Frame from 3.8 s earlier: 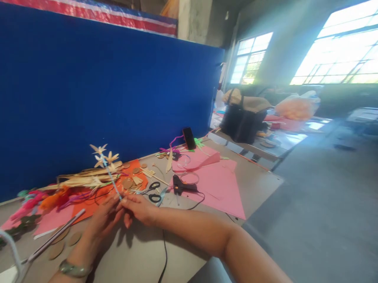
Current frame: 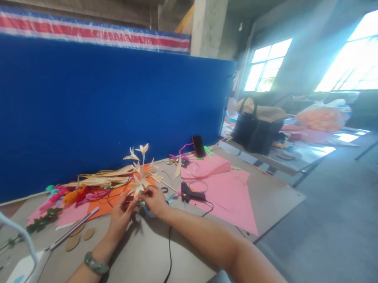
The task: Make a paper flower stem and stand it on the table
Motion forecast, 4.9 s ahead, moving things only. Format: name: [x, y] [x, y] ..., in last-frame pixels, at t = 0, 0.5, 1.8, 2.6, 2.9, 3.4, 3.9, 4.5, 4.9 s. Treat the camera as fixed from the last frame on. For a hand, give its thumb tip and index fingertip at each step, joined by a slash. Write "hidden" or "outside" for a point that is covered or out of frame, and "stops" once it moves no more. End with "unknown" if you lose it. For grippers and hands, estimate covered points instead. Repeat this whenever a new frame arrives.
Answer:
paper flower stem with cream blossoms: [141, 167] [163, 149] [166, 145] stops
left hand: [137, 201]/[135, 192] [139, 202]/[139, 198] [137, 201]/[141, 197] [131, 199]/[136, 206] [133, 197]/[137, 200] [131, 197]/[135, 205] [136, 199]/[136, 194] [136, 199]/[137, 196] [137, 199]/[137, 197]
right hand: [140, 194]/[142, 196] [157, 171]/[160, 174] [167, 163]/[169, 159] [143, 191]/[142, 199] [137, 198]/[141, 201] [145, 187]/[145, 187] [169, 157]/[174, 157] [164, 150]/[167, 152] [162, 150]/[165, 151]

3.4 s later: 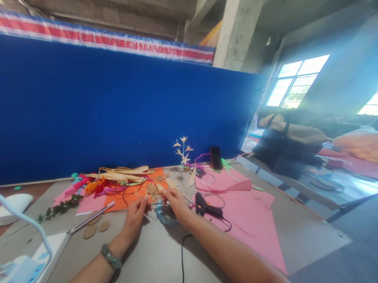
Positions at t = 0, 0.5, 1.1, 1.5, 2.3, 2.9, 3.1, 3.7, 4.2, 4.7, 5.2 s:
paper flower stem with cream blossoms: [183, 152] [183, 152] [184, 151] [183, 151] [182, 151] [182, 151] [182, 151] [184, 151] [182, 151] [183, 153] [176, 163]
left hand: [148, 198]/[150, 207] [152, 201]/[151, 196] [151, 201]/[151, 198] [151, 202]/[152, 199] [152, 202]/[152, 200] [152, 202]/[153, 200] [152, 202]/[152, 198] [177, 165]/[173, 165] [186, 158]/[184, 159] [184, 161]/[183, 161] [182, 165]/[181, 165]
right hand: [162, 191]/[161, 191] [187, 165]/[191, 165] [182, 156]/[184, 159] [180, 156]/[183, 158] [183, 156]/[183, 157] [183, 156]/[185, 159] [186, 154]/[187, 160] [188, 155]/[188, 158] [187, 158]/[187, 160] [191, 158]/[188, 161] [183, 173]/[182, 171]

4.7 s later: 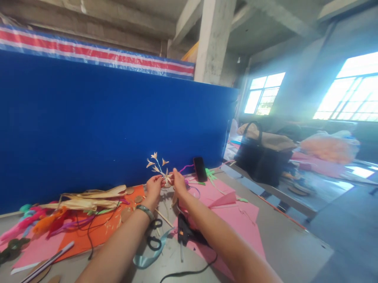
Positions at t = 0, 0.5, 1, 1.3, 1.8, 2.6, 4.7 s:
paper flower stem with cream blossoms: [160, 168] [153, 181] [150, 184] [161, 170] [168, 167] [137, 171] [176, 164]
left hand: [164, 176]/[163, 176] [162, 181]/[161, 180] [157, 188]/[156, 189] [150, 200]/[148, 198] [128, 267]/[134, 261] [119, 276]/[128, 272] [118, 274]/[126, 273]
right hand: [171, 172]/[169, 175] [165, 189]/[164, 187] [164, 192]/[164, 193] [164, 183]/[165, 184] [163, 178]/[165, 181] [133, 186]/[135, 187] [176, 180]/[175, 180]

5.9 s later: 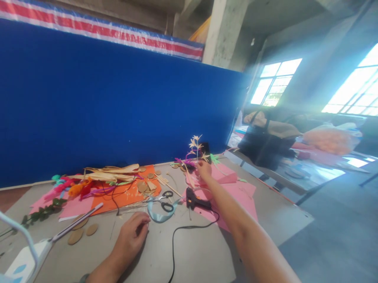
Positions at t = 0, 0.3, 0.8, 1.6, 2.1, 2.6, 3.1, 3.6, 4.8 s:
paper flower stem with cream blossoms: [196, 148] [193, 148] [185, 144] [167, 150] stops
beige papery strip: hidden hidden hidden hidden hidden hidden hidden [108, 163] [135, 207]
left hand: [145, 224]/[150, 223] [146, 223]/[150, 224] [146, 223]/[150, 224] [146, 224]/[151, 224] [145, 224]/[151, 223] [144, 225]/[151, 223] [143, 221]/[147, 220] [143, 217]/[149, 216] [137, 206]/[143, 206]
right hand: [197, 164]/[196, 164] [196, 163]/[194, 163] [182, 159]/[182, 160] [168, 166]/[167, 166] [169, 167]/[168, 165] [168, 167]/[171, 164] [136, 179]/[136, 178] [117, 163]/[120, 166] [137, 212]/[146, 210]

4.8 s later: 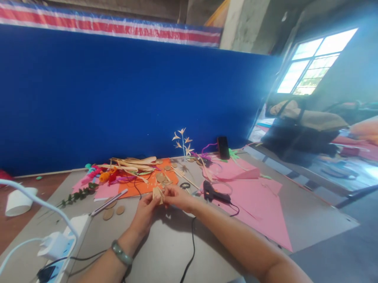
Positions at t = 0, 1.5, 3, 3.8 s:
right hand: [160, 199]/[167, 198] [169, 199]/[164, 197] [164, 193]/[172, 194] [163, 198]/[172, 200]

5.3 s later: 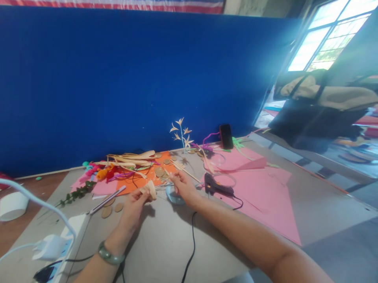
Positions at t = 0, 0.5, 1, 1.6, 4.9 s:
beige papery strip: [151, 189] [150, 190] [153, 192] [160, 198] [148, 191]
left hand: [151, 191]/[153, 193] [153, 193]/[150, 195] [152, 197]/[155, 194] [150, 204]/[154, 205] [155, 196]/[152, 191]
right hand: [169, 176]/[171, 179] [164, 189]/[161, 190] [165, 191]/[162, 191] [169, 196]/[163, 198] [170, 221]/[165, 215]

